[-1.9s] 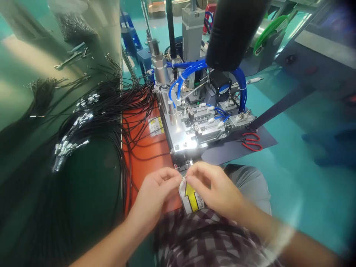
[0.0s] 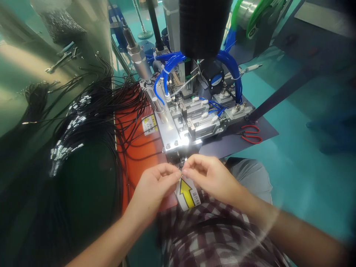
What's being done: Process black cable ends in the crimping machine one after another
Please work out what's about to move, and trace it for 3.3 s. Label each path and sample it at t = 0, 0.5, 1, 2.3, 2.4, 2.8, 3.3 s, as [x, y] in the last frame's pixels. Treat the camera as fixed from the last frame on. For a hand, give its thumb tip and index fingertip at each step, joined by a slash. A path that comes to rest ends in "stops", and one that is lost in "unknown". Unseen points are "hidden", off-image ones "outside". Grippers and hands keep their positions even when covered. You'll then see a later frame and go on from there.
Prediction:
black cable with stripped wire end: [181, 174] [185, 174] [185, 170] [187, 162] stops
left hand: [182, 171]/[180, 179] [187, 174]/[184, 183] [187, 168]/[185, 176] [174, 170]/[183, 161] stops
right hand: [184, 170]/[185, 176] [186, 170]/[188, 176] [186, 166]/[189, 172] [188, 157]/[191, 161] stops

